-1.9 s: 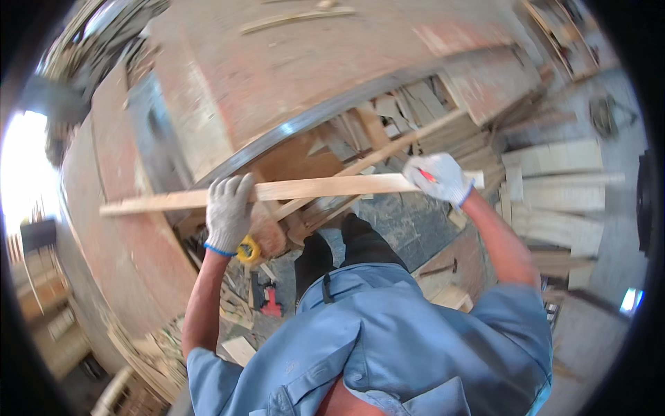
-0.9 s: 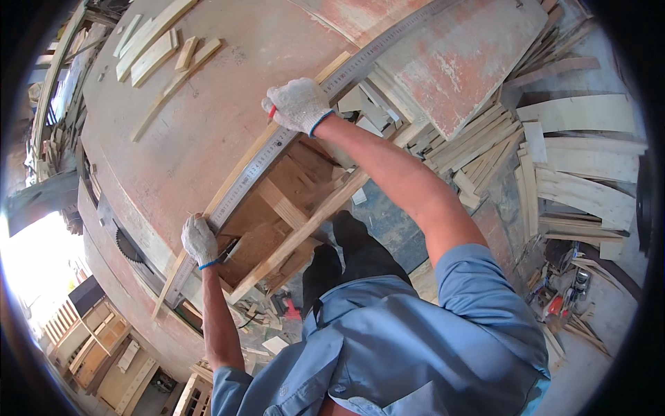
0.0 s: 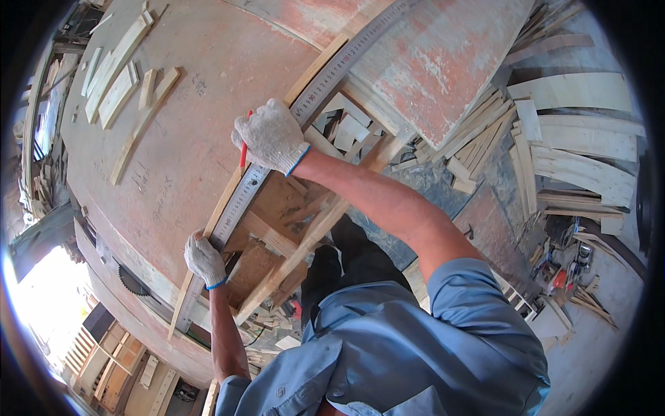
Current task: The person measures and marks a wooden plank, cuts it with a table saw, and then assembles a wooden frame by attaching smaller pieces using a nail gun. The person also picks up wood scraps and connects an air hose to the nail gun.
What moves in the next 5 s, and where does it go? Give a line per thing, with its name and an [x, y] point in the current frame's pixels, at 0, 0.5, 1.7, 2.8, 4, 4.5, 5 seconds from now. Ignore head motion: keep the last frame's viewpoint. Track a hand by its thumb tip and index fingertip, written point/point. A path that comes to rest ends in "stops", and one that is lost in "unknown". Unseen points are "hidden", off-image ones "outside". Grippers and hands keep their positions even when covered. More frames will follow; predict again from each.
long thin wooden strip: [235, 181] [236, 180] [225, 203] [221, 184] [206, 202] [205, 204] [202, 215]
red pencil: [245, 146] [246, 151] [287, 112] [258, 142] [282, 97] [294, 91] [287, 94]
left hand: [197, 236]/[203, 234] [188, 237]/[200, 239] [204, 213]/[214, 224] [193, 223]/[197, 225] [279, 310]/[287, 298] [254, 305]/[257, 288] [270, 299]/[274, 291]
right hand: [237, 137]/[252, 134] [238, 140]/[252, 138] [261, 112]/[265, 106] [241, 135]/[251, 130] [254, 105]/[256, 92] [263, 96]/[265, 83] [256, 100]/[259, 89]

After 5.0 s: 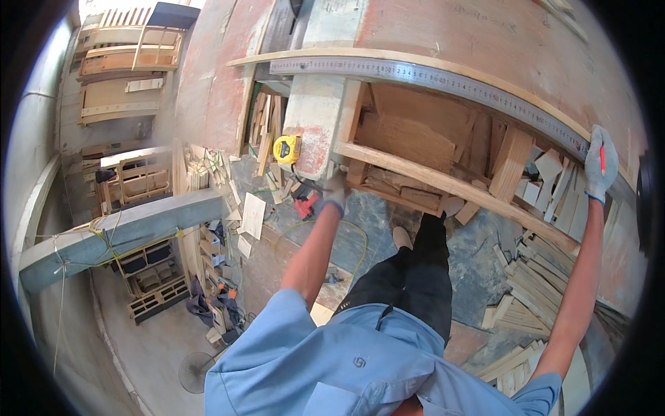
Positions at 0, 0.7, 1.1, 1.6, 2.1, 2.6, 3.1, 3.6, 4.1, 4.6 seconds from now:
long thin wooden strip: [447, 66] [466, 96] [478, 42] [489, 29] [485, 106] [419, 140] [399, 220] [441, 222] [461, 311] [484, 306]
red pencil: [603, 158] [607, 179] [621, 123] [609, 93] [605, 172] [534, 188] [411, 255] [394, 232] [408, 359] [397, 284]
sliding saw tabletop with ruler fence: [478, 26] [486, 28] outside outside [501, 25] [611, 209] stops
left hand: [346, 170]/[354, 170] [423, 49]/[416, 56] [442, 2]/[431, 10] outside [430, 52]/[413, 67] [288, 217]/[299, 214] [361, 274]/[365, 268] [402, 283]/[405, 278] [438, 374]/[438, 370] [433, 331]/[434, 326]
right hand: [597, 131]/[596, 128] [603, 149]/[603, 144] [612, 101]/[612, 97] [600, 72]/[600, 73] [597, 151]/[594, 157] [511, 176]/[516, 181] [398, 264]/[407, 258] [392, 242]/[397, 231] [405, 365]/[406, 360] [396, 291]/[400, 282]

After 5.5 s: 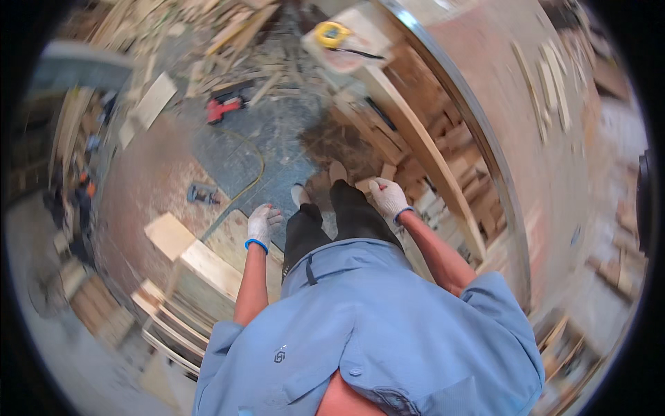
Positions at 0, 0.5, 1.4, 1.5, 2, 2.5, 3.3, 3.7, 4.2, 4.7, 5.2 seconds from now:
red pencil: [379, 186] [378, 264] [369, 283] [368, 286] [341, 288] [346, 244] [366, 254] [371, 260] [376, 274] [375, 265] [381, 241]
wide brownish scrap plank: hidden hidden hidden hidden hidden hidden [459, 210] [459, 210] [461, 205] [451, 228] [419, 244]
left hand: [267, 205]/[270, 204] [248, 189]/[251, 192] [314, 201]/[314, 200] [331, 208]/[330, 206] [389, 206]/[385, 205] [406, 204]/[401, 201] [411, 198]/[410, 194] [429, 212]/[424, 209] [445, 212]/[440, 209] [440, 215]/[435, 217] [385, 244]/[378, 241]
right hand: [372, 183]/[373, 189] [369, 259]/[363, 265] [367, 275]/[361, 275] [367, 278]/[362, 276] [346, 279]/[340, 277] [356, 234]/[353, 229] [373, 248]/[370, 242] [377, 255]/[377, 249] [381, 271]/[380, 263] [380, 261]/[379, 255] [389, 237]/[381, 233]

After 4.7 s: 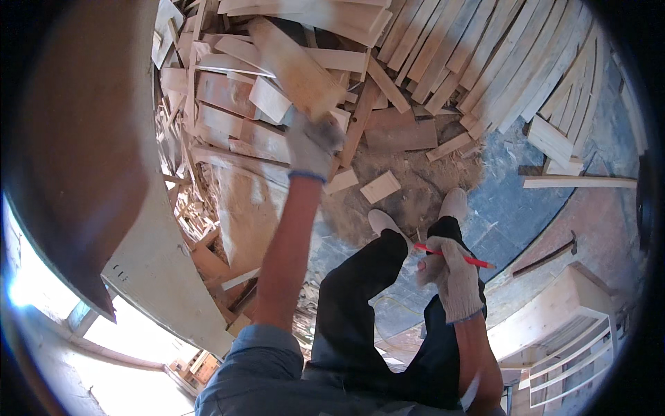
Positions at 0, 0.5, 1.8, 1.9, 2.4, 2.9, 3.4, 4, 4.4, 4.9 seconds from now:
red pencil: [455, 256] [429, 192] [521, 295] [513, 291] [457, 282] [430, 284] [444, 277] [447, 275] [445, 267] [439, 269]
wide brownish scrap plank: [296, 71] [373, 153] [371, 224] [369, 224] [314, 218] [262, 160] stops
left hand: [301, 111]/[318, 107] [394, 258]/[397, 259] [383, 228]/[390, 214] [380, 229]/[386, 215] [295, 204]/[299, 207] [307, 194]/[310, 194] [386, 202]/[387, 196] [389, 186]/[387, 188] [352, 151]/[350, 150] [337, 168]/[333, 169]
right hand: [446, 242]/[433, 242] [412, 186]/[415, 193] [502, 278]/[485, 276] [498, 273]/[484, 272] [438, 267]/[433, 268] [414, 272]/[407, 276] [442, 262]/[427, 267] [442, 260]/[425, 269] [441, 250]/[424, 262] [438, 250]/[418, 262]

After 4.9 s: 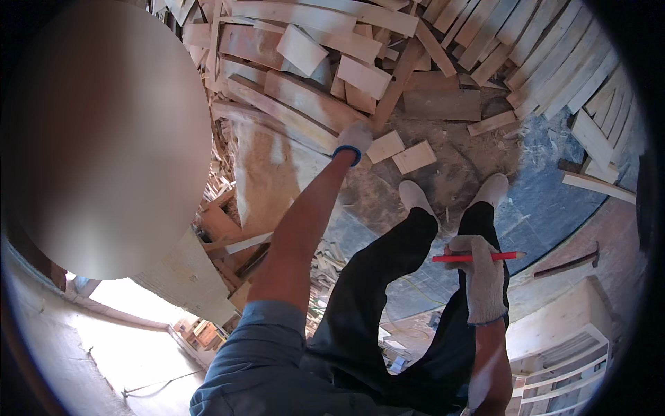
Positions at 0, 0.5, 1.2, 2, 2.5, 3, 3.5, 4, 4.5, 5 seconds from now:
red pencil: [477, 257] [472, 254] [475, 252] [474, 234] [429, 257] [115, 310] hidden hidden [39, 130] [41, 226]
sliding saw tabletop with ruler fence: hidden hidden hidden hidden [135, 169] [135, 169] [135, 169] [135, 169] [146, 180] [143, 198]
left hand: [370, 131]/[364, 132] [385, 123]/[381, 123] [419, 112]/[414, 109] [460, 151]/[456, 148] [426, 269]/[437, 273] [303, 283]/[320, 270] [391, 318]/[396, 316] [234, 335]/[236, 321] [157, 242]/[163, 239] [158, 244]/[166, 249]
right hand: [481, 234]/[455, 245] [475, 234]/[451, 241] [481, 232]/[456, 242] [477, 215]/[455, 224] [422, 267]/[432, 268] [195, 283]/[245, 276] unknown

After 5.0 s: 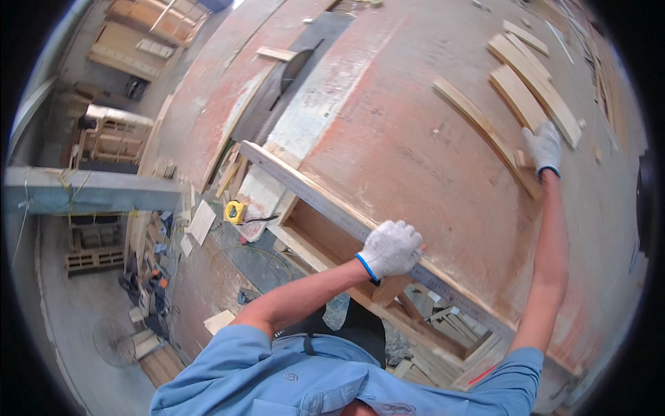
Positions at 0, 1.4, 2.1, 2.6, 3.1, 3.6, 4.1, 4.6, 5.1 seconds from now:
sliding saw tabletop with ruler fence: [457, 177] [403, 155] stops
short wide pale wooden block: [519, 99] [392, 153] [400, 154] [390, 134] [246, 158] [250, 124] [264, 118] [275, 110] [270, 105]
left hand: [421, 248]/[411, 246] [252, 226]/[254, 219] [263, 73]/[265, 66] [198, 162]/[201, 156] [225, 177]/[241, 172] [242, 113]/[255, 104] [254, 133]/[257, 109] [261, 121]/[266, 99] unknown
right hand: [525, 130]/[540, 125] [411, 189]/[435, 159] [421, 200]/[443, 168] [396, 166]/[425, 161] [236, 187]/[248, 186] [284, 145]/[302, 140] [280, 145]/[296, 142] [285, 138]/[299, 133] [287, 134]/[300, 131]

